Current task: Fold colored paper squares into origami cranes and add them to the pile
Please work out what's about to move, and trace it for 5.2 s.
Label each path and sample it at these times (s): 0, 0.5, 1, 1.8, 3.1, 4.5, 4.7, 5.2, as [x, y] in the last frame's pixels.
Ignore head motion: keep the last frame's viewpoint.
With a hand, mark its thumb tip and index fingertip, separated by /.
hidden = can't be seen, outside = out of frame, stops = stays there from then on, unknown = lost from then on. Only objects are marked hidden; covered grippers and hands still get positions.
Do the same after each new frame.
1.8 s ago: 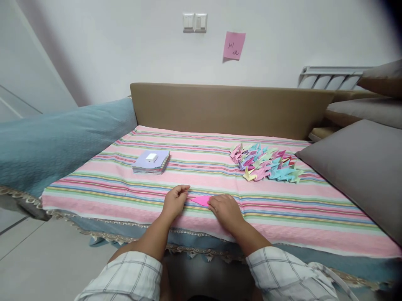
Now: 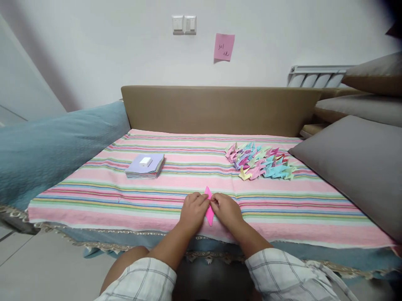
left hand: [209, 205]/[210, 202] [207, 205]/[209, 195] [206, 205]/[210, 198] [202, 211]/[208, 201] [207, 206]/[208, 205] [207, 200]/[203, 207] stops
right hand: [213, 201]/[211, 202] [211, 203]/[208, 198] [212, 204]/[208, 200] [217, 208]/[210, 201] [215, 206]/[210, 202] [211, 198]/[213, 202] stops

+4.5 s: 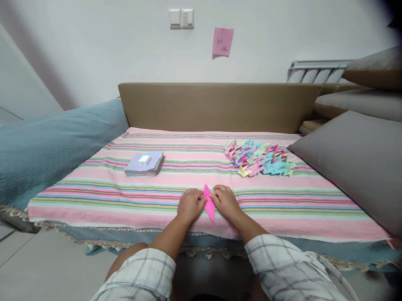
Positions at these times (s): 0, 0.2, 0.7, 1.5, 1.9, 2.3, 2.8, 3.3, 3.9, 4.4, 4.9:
bright pink origami paper: [209, 203] [208, 203] [209, 204] [209, 205] [209, 204] [209, 204] [208, 202] [208, 204] [210, 205] [201, 196] [202, 197]
left hand: [206, 198]/[203, 204] [203, 196]/[202, 199] [205, 196]/[207, 194] [204, 197]/[206, 193] [204, 198]/[205, 190] [204, 197]/[202, 190] [205, 197]/[202, 187] [213, 200]/[203, 186] [211, 199]/[208, 204] [204, 191]/[202, 196] [204, 192]/[203, 196]
right hand: [211, 195]/[212, 199] [210, 195]/[213, 200] [212, 196]/[211, 194] [211, 196]/[206, 190] [211, 195]/[206, 189] [211, 196]/[209, 191] [211, 195]/[209, 189] [209, 193]/[209, 188] [212, 188]/[213, 193] [208, 191]/[206, 196] [209, 190]/[206, 197]

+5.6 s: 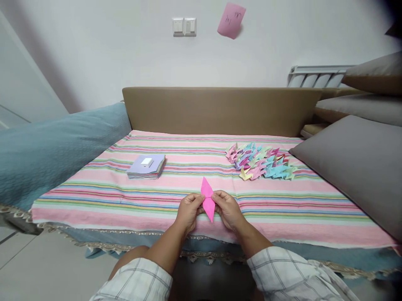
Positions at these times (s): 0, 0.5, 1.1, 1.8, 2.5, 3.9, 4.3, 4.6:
bright pink origami paper: [208, 200] [205, 189] [206, 201] [207, 192] [207, 191] [204, 201] stops
left hand: [206, 196]/[202, 199] [209, 199]/[207, 193] [204, 195]/[200, 187] [206, 201]/[207, 198] stops
right hand: [213, 194]/[212, 197] [210, 199]/[206, 194] [212, 204]/[206, 198] [212, 200]/[210, 197] [210, 196]/[211, 200] [205, 204]/[206, 207] [207, 203]/[209, 207] [211, 200]/[209, 205]

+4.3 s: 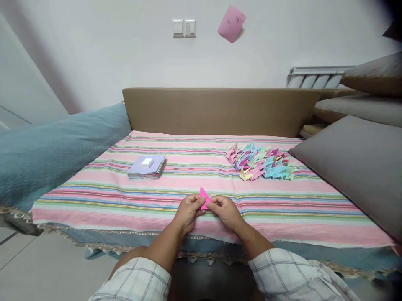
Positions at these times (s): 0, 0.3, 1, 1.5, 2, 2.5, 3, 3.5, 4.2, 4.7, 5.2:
left hand: [207, 198]/[204, 201] [204, 198]/[205, 200] [206, 198]/[204, 201] [210, 203]/[211, 195] [209, 202]/[208, 199] [212, 203]/[206, 200] [210, 202]/[205, 200] [209, 200]/[203, 193] [211, 203]/[207, 199] [209, 201]/[208, 200] [210, 205]/[210, 207]
right hand: [207, 203]/[209, 207] [211, 201]/[209, 205] [210, 203]/[208, 203] [210, 199]/[211, 199] [210, 202]/[210, 199] [210, 202]/[208, 200] [212, 198]/[211, 198] [209, 201]/[208, 199] [207, 203]/[208, 206] [209, 201]/[208, 202] [212, 201]/[210, 196]

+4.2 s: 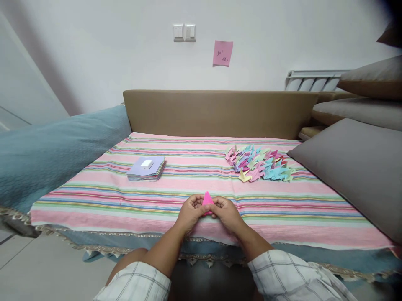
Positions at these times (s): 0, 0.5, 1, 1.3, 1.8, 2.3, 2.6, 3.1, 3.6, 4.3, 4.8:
bright pink origami paper: [207, 201] [207, 202] [209, 207] [209, 210] [209, 211] [208, 213] [207, 213] [207, 212] [208, 213] [209, 215] [209, 217]
left hand: [210, 205]/[207, 201] [209, 202]/[208, 201] [209, 207]/[210, 208] [210, 208]/[208, 211] [211, 208]/[209, 213] [212, 211]/[210, 215] [211, 211]/[208, 215] [211, 210]/[208, 214] [212, 211]/[208, 214] [212, 214]/[209, 218] [213, 215]/[208, 218]
right hand: [206, 205]/[208, 208] [209, 203]/[207, 203] [211, 203]/[210, 198] [213, 205]/[207, 193] [214, 206]/[211, 202] [213, 210]/[210, 209] [213, 211]/[210, 212] [213, 210]/[211, 209] [212, 209]/[211, 202] [211, 211]/[213, 204] [212, 211]/[214, 211]

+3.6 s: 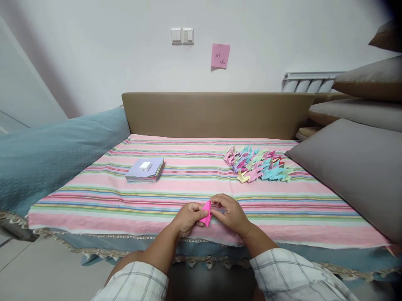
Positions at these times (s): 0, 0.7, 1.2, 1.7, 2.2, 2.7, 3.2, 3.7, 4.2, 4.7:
bright pink origami paper: [207, 214] [207, 216] [208, 218] [206, 212] [205, 210] [204, 208] [202, 205] [201, 208] [203, 208] [204, 208]
left hand: [210, 212]/[207, 215] [211, 215]/[207, 219] [212, 216]/[207, 219] [210, 210]/[208, 207] [208, 207]/[206, 207] [208, 205]/[206, 205] [205, 204]/[204, 204] [204, 202]/[202, 203] [204, 202]/[203, 203] [207, 204]/[206, 206]
right hand: [211, 210]/[209, 203] [210, 212]/[212, 205] [211, 212]/[213, 212] [211, 207]/[209, 209] [210, 207]/[207, 206] [210, 205]/[209, 202] [203, 211]/[204, 208] [203, 211]/[203, 210] [208, 204]/[208, 201] [209, 202]/[210, 210]

